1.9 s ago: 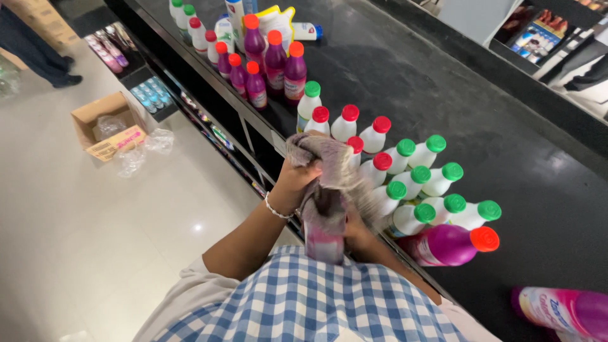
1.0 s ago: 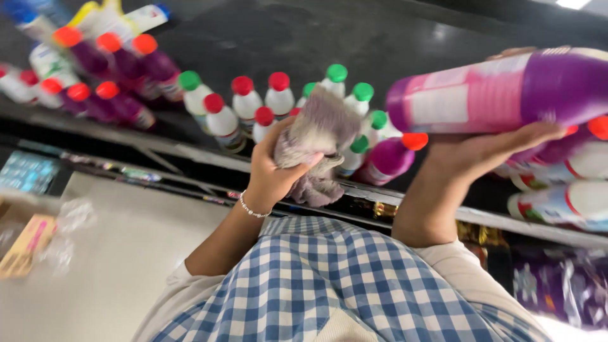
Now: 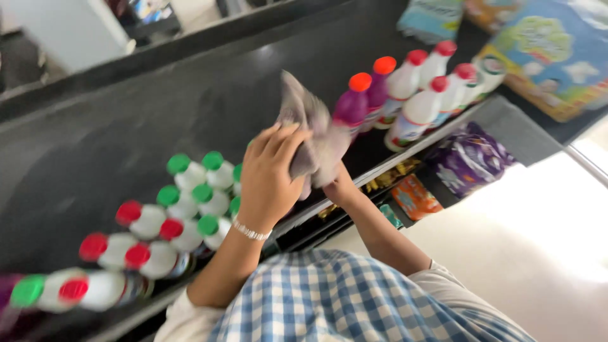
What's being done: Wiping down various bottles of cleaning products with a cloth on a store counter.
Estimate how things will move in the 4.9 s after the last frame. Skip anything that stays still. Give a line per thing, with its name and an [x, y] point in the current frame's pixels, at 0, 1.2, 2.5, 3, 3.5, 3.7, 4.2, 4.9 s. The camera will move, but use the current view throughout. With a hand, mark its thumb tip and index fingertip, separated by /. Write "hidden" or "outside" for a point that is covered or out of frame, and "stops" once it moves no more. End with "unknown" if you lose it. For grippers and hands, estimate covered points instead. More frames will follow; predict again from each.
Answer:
grey-purple cloth: [312, 133] [268, 150] outside outside outside outside outside outside
large purple bottle with orange cap: [351, 109] [371, 123] outside outside outside outside outside outside
left hand: [303, 160]/[306, 130] [249, 172]/[245, 130] outside outside outside outside outside outside
right hand: [311, 176]/[310, 144] [364, 145]/[363, 94] outside outside outside outside outside outside

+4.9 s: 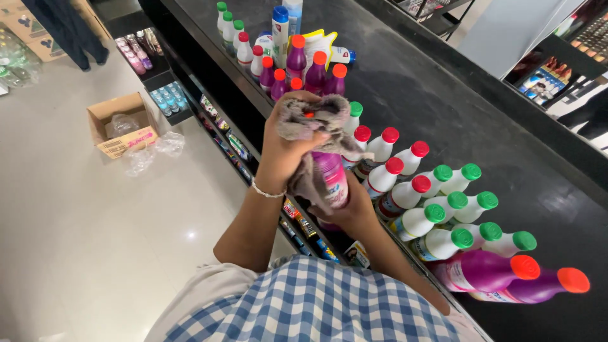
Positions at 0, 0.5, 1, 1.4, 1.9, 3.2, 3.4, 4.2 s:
grey-purple cloth: [315, 131] [362, 196] [337, 159] [285, 145] [234, 181] [209, 189] [227, 170] [249, 223]
large purple bottle with orange cap: [329, 177] [381, 163] [340, 202] [301, 181] [261, 175] [248, 211] [258, 194] [274, 180]
left hand: [327, 137]/[316, 101] [372, 204]/[355, 136] [337, 159]/[345, 124] [288, 154]/[270, 119] [258, 195]/[217, 167] [211, 186]/[196, 169] [230, 174]/[208, 159] [234, 193]/[243, 180]
right hand: [311, 212]/[324, 170] [355, 203]/[350, 182] [355, 207]/[331, 196] [295, 222]/[297, 175] [253, 211]/[245, 193] [256, 238]/[241, 203] [252, 209]/[253, 181] [278, 202]/[279, 168]

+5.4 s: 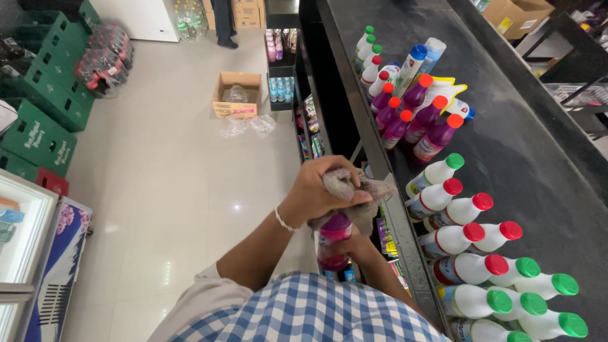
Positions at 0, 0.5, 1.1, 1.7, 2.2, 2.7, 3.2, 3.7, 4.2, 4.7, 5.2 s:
grey-purple cloth: [356, 193] [362, 187] [367, 182] [425, 206] [573, 286] [564, 293] [371, 233] [368, 159] [450, 204] outside outside
large purple bottle with orange cap: [335, 236] [342, 237] [344, 216] [378, 227] [436, 290] [556, 329] [412, 236] [368, 217] [396, 257] outside outside
left hand: [363, 197]/[351, 180] [368, 189]/[362, 169] [369, 181]/[359, 167] [434, 210]/[430, 193] [551, 271]/[563, 254] [497, 335]/[538, 297] [381, 215]/[396, 218] [371, 202]/[366, 170] [437, 214]/[446, 192] outside outside
right hand: [336, 249]/[322, 219] [355, 244]/[329, 212] [330, 233]/[330, 216] [361, 242]/[373, 215] [483, 318]/[455, 264] [546, 321]/[565, 295] [398, 254]/[426, 210] [347, 230]/[371, 196] [419, 261]/[400, 233] outside outside

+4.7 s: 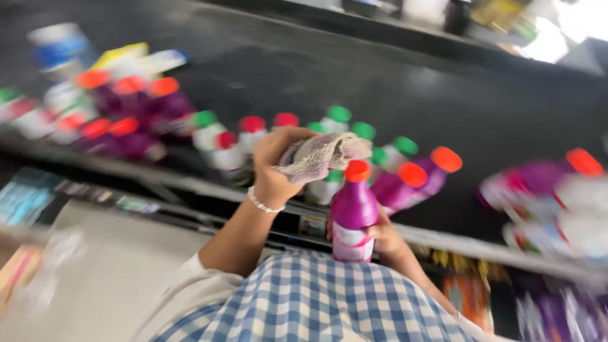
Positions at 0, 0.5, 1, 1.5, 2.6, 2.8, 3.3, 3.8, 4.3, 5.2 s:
grey-purple cloth: [321, 157] [421, 154] [504, 202] [522, 207] [424, 109] [339, 164] [268, 157] [209, 166] [212, 176] [228, 190]
large purple bottle with orange cap: [353, 217] [523, 208] [458, 166] [449, 168] stops
large purple bottle with orange cap: [527, 182] [527, 182] [527, 182] [607, 130] [405, 173] [334, 208] [282, 202] [256, 209] [261, 190] [258, 117]
left hand: [329, 155]/[315, 137] [409, 150]/[435, 128] [507, 208]/[546, 191] [501, 209]/[540, 189] [428, 139]/[422, 86] [336, 152]/[334, 133] [271, 191]/[272, 174] [214, 181]/[197, 152] [238, 203]/[194, 160] [252, 204]/[199, 172]
right hand: [367, 233]/[335, 202] [522, 213]/[538, 183] [469, 174]/[504, 158] [552, 149]/outside [385, 193]/[411, 135] [318, 210]/[312, 165] [286, 155]/[266, 143] [247, 178]/[232, 172] [266, 141]/[234, 149] [267, 167]/[248, 135]

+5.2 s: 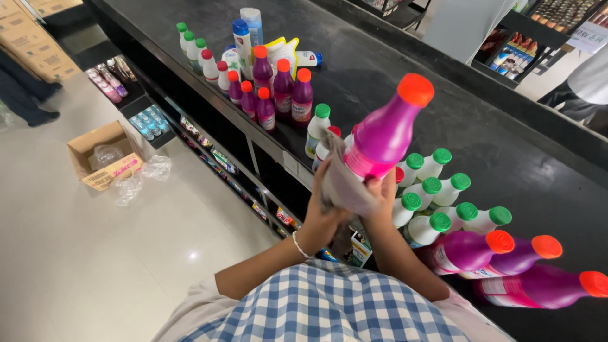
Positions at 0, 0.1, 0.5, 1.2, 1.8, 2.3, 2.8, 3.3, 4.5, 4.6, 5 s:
grey-purple cloth: [342, 182] [339, 201] [392, 157] [469, 59] [443, 126] [437, 115] [529, 276] outside [528, 178] [502, 173] [406, 199]
large purple bottle with orange cap: [382, 141] [390, 147] [405, 169] [451, 107] [411, 155] [410, 156] [407, 131] stops
large white bottle with red cap: outside outside outside outside outside outside outside outside [466, 244] [433, 232] [362, 238]
left hand: [355, 204]/[328, 156] [352, 192]/[342, 157] [389, 179]/[393, 127] [498, 79]/[489, 48] [438, 137]/[441, 115] [425, 138]/[434, 99] [470, 285]/[527, 267] outside [505, 183]/[519, 150] [477, 172]/[479, 133] [399, 194]/[407, 164]
right hand: [381, 184]/[377, 150] [369, 186]/[377, 153] [408, 202]/[415, 174] [460, 177]/[497, 150] [399, 193]/[419, 172] [405, 192]/[425, 174] [536, 296]/[522, 267] outside [478, 264]/[535, 224] [444, 253]/[493, 213] [378, 239]/[383, 196]

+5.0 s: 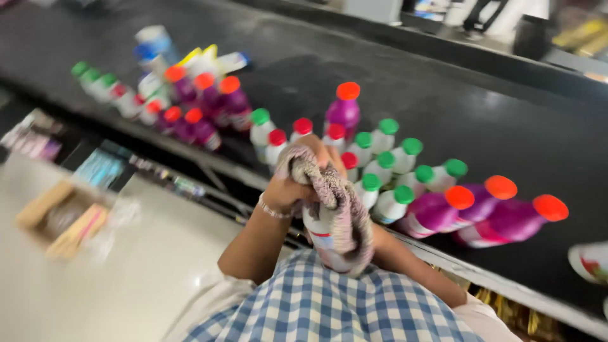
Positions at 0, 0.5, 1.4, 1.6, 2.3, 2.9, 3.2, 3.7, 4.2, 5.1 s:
grey-purple cloth: [333, 199] [265, 164] [172, 185] [195, 188] [269, 55] [291, 95] [348, 165] [455, 227] [546, 265] [568, 269]
large white bottle with red cap: [325, 233] [278, 216] [225, 209] [243, 230] [270, 95] [282, 105] [287, 109] [287, 109] hidden hidden
left hand: [322, 198]/[323, 162] [277, 202]/[271, 177] [192, 196]/[154, 170] [210, 200]/[178, 166] [274, 66]/[247, 47] [295, 105]/[289, 76] [343, 185]/[344, 151] [438, 245]/[468, 211] [536, 276]/[576, 255] [539, 273]/[585, 259]
right hand: [333, 236]/[323, 191] [298, 173]/[286, 163] [237, 250]/[234, 205] [257, 260]/[240, 212] [303, 193]/[301, 164] [302, 204]/[301, 172] [360, 191]/[393, 151] [483, 245]/[492, 235] [553, 280]/[577, 272] outside

